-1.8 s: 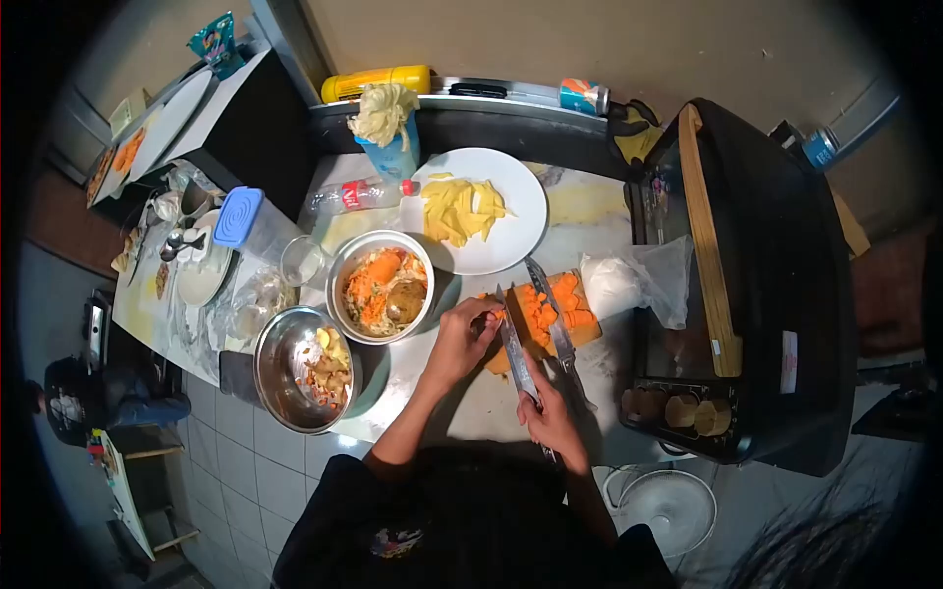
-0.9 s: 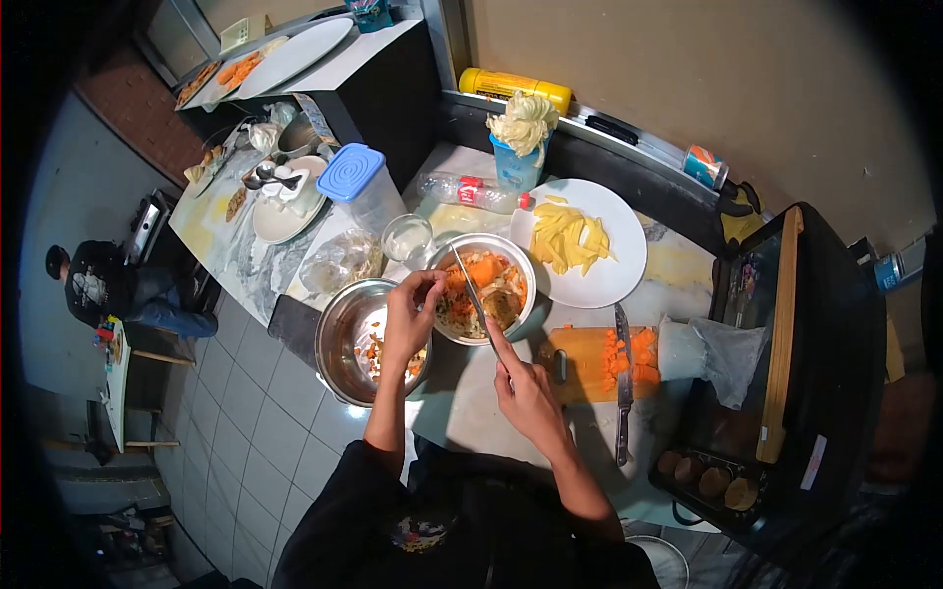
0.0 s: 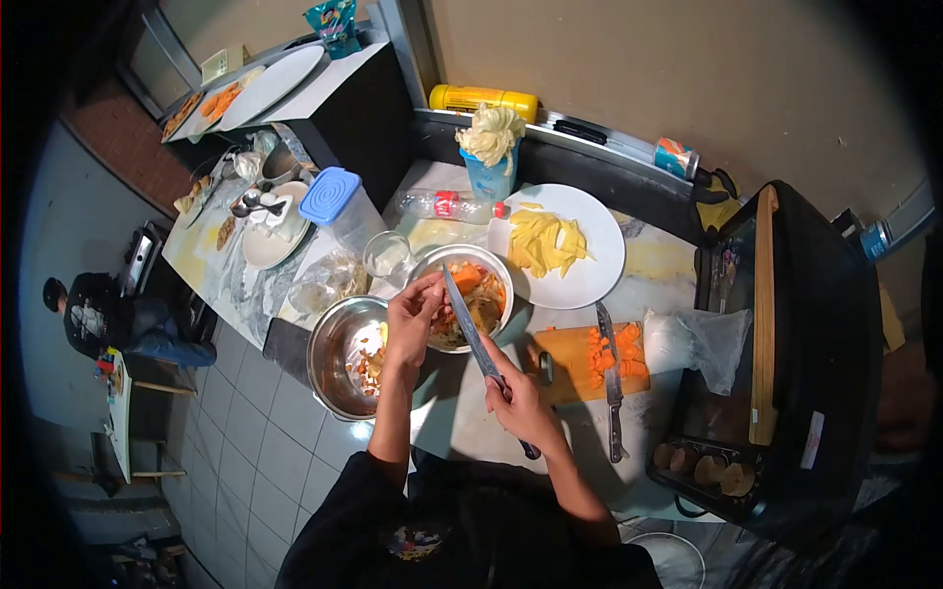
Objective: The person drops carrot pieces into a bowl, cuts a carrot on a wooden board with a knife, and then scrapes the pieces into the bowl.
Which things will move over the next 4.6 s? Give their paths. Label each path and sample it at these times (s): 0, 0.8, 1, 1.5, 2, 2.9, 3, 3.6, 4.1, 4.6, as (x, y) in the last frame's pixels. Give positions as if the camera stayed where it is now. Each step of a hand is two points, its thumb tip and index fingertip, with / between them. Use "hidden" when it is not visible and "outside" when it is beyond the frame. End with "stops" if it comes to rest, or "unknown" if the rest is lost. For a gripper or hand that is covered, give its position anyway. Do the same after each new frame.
kitchen knife with pointed blade and dark handle: (488, 362) (566, 375) (573, 389) (591, 417) (608, 417) (587, 414) (582, 414) (578, 408) (579, 399) (577, 400)
pinch of chopped carrot: (441, 281) (436, 288) (439, 302) stops
small carrot slice: hidden hidden hidden hidden (591, 348) (575, 348) (571, 350) stops
left hand: (440, 287)/(442, 276) (440, 289)/(445, 276) (457, 298)/(461, 284) (580, 374)/(586, 356) (584, 361)/(590, 348) (569, 360)/(573, 350) (565, 361)/(571, 349) stops
right hand: (489, 384)/(484, 331) (565, 409)/(576, 363) (565, 417)/(583, 372) (584, 442)/(602, 402) (596, 448)/(622, 407) (582, 444)/(598, 404) (574, 444)/(590, 403) (568, 440)/(585, 392) stops

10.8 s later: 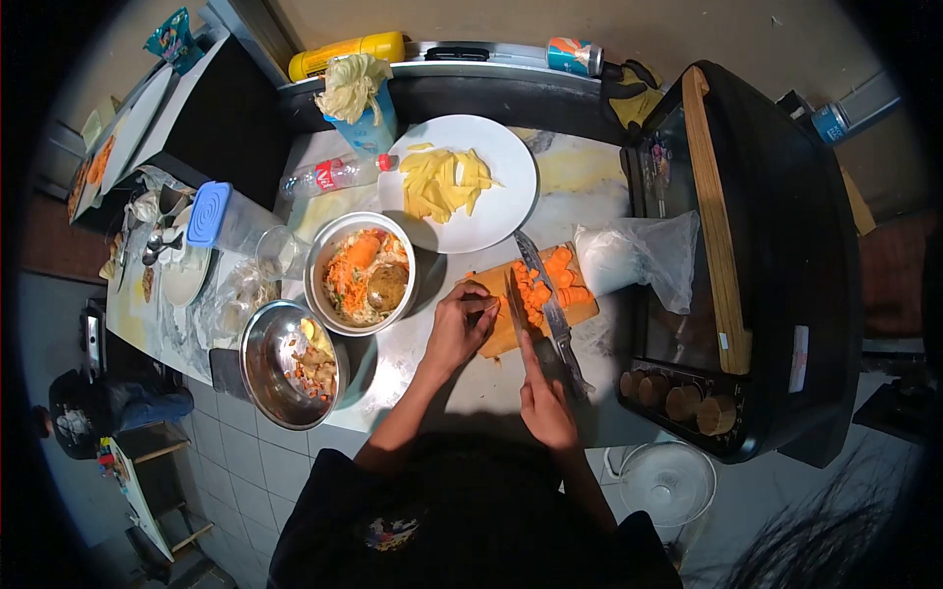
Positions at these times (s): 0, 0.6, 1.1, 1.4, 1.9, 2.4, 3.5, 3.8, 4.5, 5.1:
right hand: (526, 390)/(529, 334) (530, 389)/(527, 334) (532, 388)/(526, 333) (532, 387)/(526, 333) (535, 388)/(526, 332) (539, 394)/(527, 330) (530, 393)/(526, 338) (529, 403)/(526, 341) (529, 407)/(521, 343) (534, 410)/(521, 343)

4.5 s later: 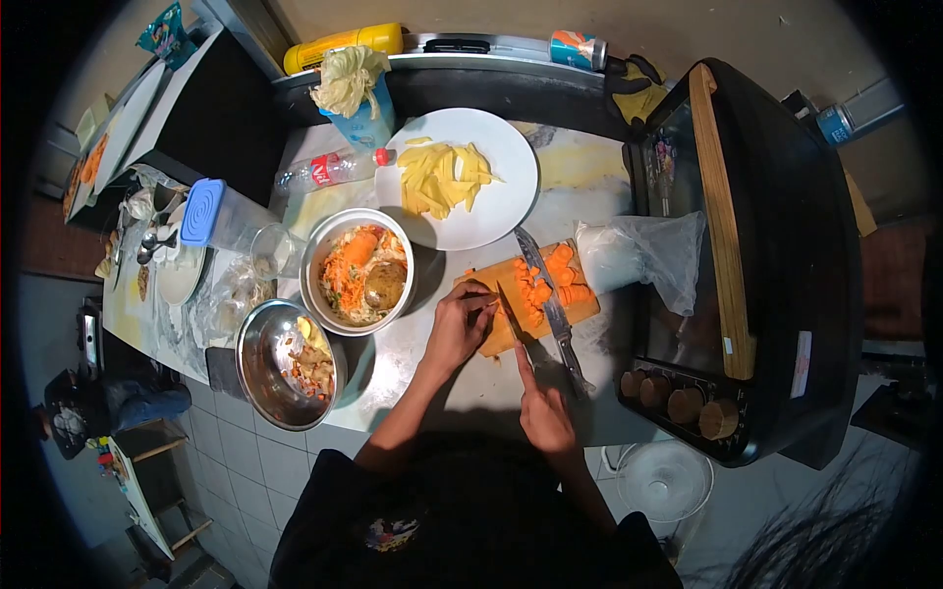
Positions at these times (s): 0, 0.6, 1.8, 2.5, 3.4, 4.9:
kitchen knife with pointed blade and dark handle: (525, 361) (527, 363) (532, 359) (533, 369) (535, 381) (542, 376)
right hand: (529, 407)/(522, 343) (533, 409)/(521, 342) (534, 396)/(525, 343) (533, 385)/(533, 342) (533, 386)/(529, 345) (545, 391)/(543, 347)

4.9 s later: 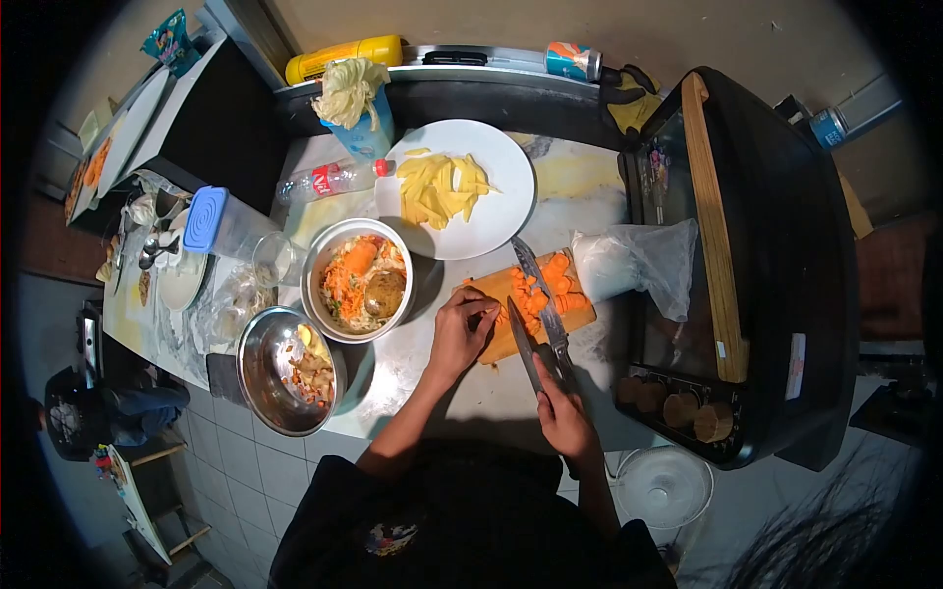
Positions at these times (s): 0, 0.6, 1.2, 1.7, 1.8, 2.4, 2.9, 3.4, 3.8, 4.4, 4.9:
right hand: (542, 398)/(540, 354) (542, 409)/(540, 359) (531, 418)/(531, 359) (530, 416)/(529, 361) (530, 416)/(530, 361) (531, 415)/(530, 359) (530, 414)/(530, 359) (531, 414)/(529, 360) (532, 413)/(530, 359) (528, 415)/(526, 359) (532, 403)/(530, 353)

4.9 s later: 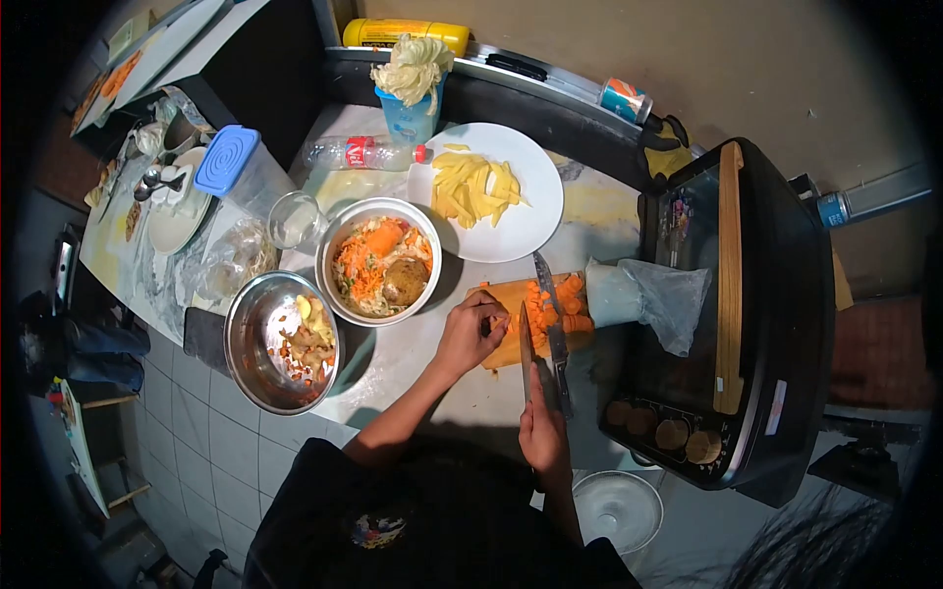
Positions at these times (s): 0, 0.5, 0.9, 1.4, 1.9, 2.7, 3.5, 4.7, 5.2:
right hand: (529, 413)/(538, 365) (530, 413)/(538, 365) (527, 419)/(533, 368) (527, 415)/(534, 367) (526, 422)/(532, 368) (513, 426)/(528, 363) (525, 411)/(534, 367) stops

